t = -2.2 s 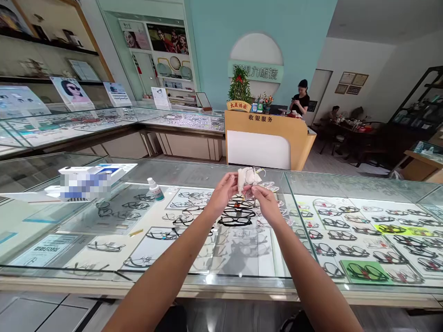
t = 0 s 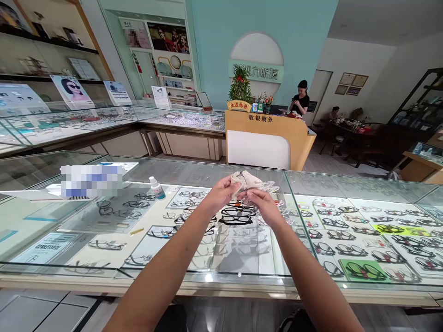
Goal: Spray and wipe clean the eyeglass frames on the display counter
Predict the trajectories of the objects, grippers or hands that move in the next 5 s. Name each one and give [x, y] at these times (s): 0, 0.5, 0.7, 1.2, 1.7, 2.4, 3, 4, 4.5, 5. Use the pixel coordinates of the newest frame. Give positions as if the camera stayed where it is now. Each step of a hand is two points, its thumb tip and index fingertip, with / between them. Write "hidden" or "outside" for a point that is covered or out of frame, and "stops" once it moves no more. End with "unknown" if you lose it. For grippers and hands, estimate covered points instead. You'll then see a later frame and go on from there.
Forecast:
clear-framed eyeglasses: [248, 186] [247, 188] [247, 187] [245, 188] [244, 189] [252, 183] [258, 178] [258, 179] stops
beige cleaning cloth: [245, 181] [244, 183] [247, 181] [244, 184] [242, 185] [242, 181] [251, 195] [250, 194] [250, 195] [250, 198]
left hand: [243, 183]/[243, 184] [240, 177]/[241, 187] [242, 183]/[243, 185] [239, 178]/[241, 188] [239, 177]/[241, 188] [235, 173]/[240, 179] [251, 187]/[250, 196] [258, 197]/[257, 193] [251, 187]/[252, 193] [250, 185]/[253, 187]
right hand: [247, 192]/[240, 196] [244, 195]/[237, 200] [248, 192]/[241, 196] [245, 194]/[238, 198] [242, 195]/[236, 201] [255, 187]/[246, 191] [260, 183]/[253, 182] [256, 185]/[249, 186] [256, 185]/[249, 186] [253, 187]/[246, 189]

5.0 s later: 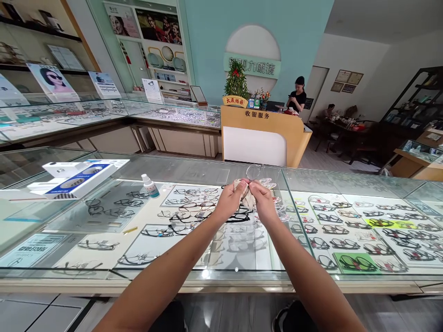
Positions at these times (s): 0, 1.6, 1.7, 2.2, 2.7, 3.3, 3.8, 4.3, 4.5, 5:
clear-framed eyeglasses: [253, 179] [253, 179] [255, 178] [255, 177] [269, 172] [263, 176] [252, 187] [251, 185] [247, 177] [244, 175]
beige cleaning cloth: [247, 196] [246, 197] [246, 194] [246, 194] [250, 228] [257, 249] stops
left hand: [247, 182]/[250, 184] [248, 183]/[250, 185] [246, 182]/[247, 192] [245, 180]/[249, 188] [261, 213]/[258, 214] [267, 223]/[261, 226] [252, 192]/[245, 170] [251, 190]/[244, 172] [242, 180]/[231, 165] [239, 178]/[225, 164]
right hand: [250, 184]/[243, 186] [250, 184]/[243, 189] [252, 183]/[246, 185] [252, 183]/[246, 186] [274, 173]/[266, 175] [269, 178]/[263, 185] [261, 186]/[255, 198] [262, 183]/[257, 187] [267, 178]/[266, 173] [267, 175]/[264, 170]

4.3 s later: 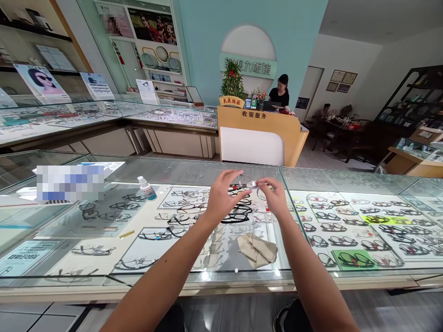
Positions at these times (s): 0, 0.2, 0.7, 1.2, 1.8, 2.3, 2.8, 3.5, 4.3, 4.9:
clear-framed eyeglasses: [250, 185] [245, 177] [243, 176] [244, 176] [243, 175] [243, 175] [244, 176] [247, 180] [249, 186] [265, 179]
left hand: [250, 190]/[243, 172] [241, 181]/[229, 166] [238, 179]/[223, 164] [239, 180]/[226, 165] [240, 180]/[227, 165] [239, 180]/[227, 164] [239, 179]/[228, 164] [244, 185]/[237, 168] [246, 191]/[241, 171] [249, 192]/[248, 193]
right hand: [261, 183]/[256, 187] [266, 178]/[265, 173] [266, 175]/[262, 170] [266, 174]/[260, 171] [266, 175]/[257, 171] [266, 175]/[256, 173] [266, 175]/[255, 173] [256, 182]/[253, 180] [250, 189]/[249, 190] [269, 176]/[266, 176]

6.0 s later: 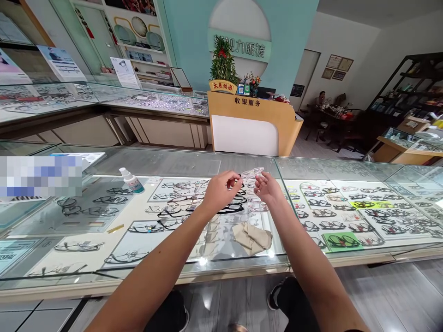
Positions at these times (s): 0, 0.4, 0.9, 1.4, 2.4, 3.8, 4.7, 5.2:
clear-framed eyeglasses: [253, 175] [253, 173] [250, 172] [250, 171] [239, 174] [246, 173] [247, 170] [260, 167]
left hand: [240, 180]/[239, 183] [238, 178]/[236, 183] [238, 179]/[236, 184] [233, 175]/[231, 182] [240, 178]/[238, 178] [220, 165]/[218, 166] [234, 170]/[230, 177] [179, 152]/[174, 149]
right hand: [262, 172]/[264, 175] [265, 160]/[266, 162] [263, 158]/[262, 159] [268, 156]/[263, 158] [253, 169]/[255, 177] [253, 173]/[253, 178] [259, 168]/[259, 170] [266, 168]/[265, 169]

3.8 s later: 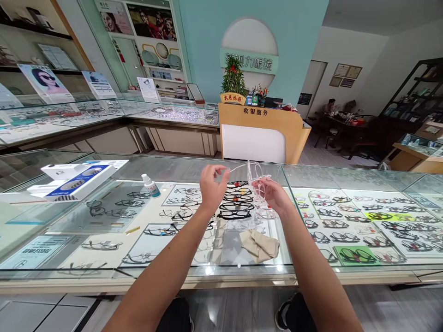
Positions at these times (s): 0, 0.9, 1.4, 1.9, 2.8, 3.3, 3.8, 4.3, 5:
clear-framed eyeglasses: [255, 180] [255, 177] [268, 174] [273, 175] [264, 177] [251, 180] [246, 182] [254, 179] [264, 178]
small spray bottle: [151, 186] [151, 186] [151, 186] [173, 186] [226, 184] [227, 187] [227, 189] [234, 194] [116, 203]
left hand: [230, 172]/[228, 173] [243, 177]/[239, 184] [194, 160]/[190, 157] unknown
right hand: [261, 181]/[261, 185] [267, 175]/[267, 177] [273, 175]/[273, 176] [275, 177]/[275, 178] [265, 180]/[267, 182] [252, 187]/[253, 189] [244, 191]/[245, 194] [257, 181]/[258, 185] [267, 180]/[266, 181]

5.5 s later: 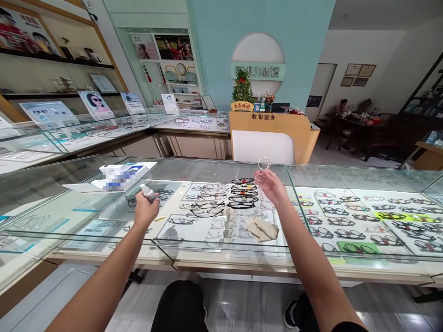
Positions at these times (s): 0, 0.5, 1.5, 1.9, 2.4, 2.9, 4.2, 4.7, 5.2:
clear-framed eyeglasses: [262, 171] [264, 169] [266, 166] [265, 166] [253, 171] [247, 172] stops
beige cleaning cloth: [261, 229] [261, 229] [252, 208] [241, 170] [244, 166] [243, 170] stops
left hand: [160, 200]/[150, 194] [179, 190]/[166, 179] [251, 191]/[251, 196] [237, 158]/[234, 162] [243, 168]/[239, 170] [245, 170]/[238, 171] [246, 175]/[246, 171] stops
right hand: [264, 172]/[265, 174] [266, 171]/[266, 173] [269, 167]/[270, 170] [269, 168]/[269, 170] [252, 175]/[252, 179] [248, 178]/[246, 182] stops

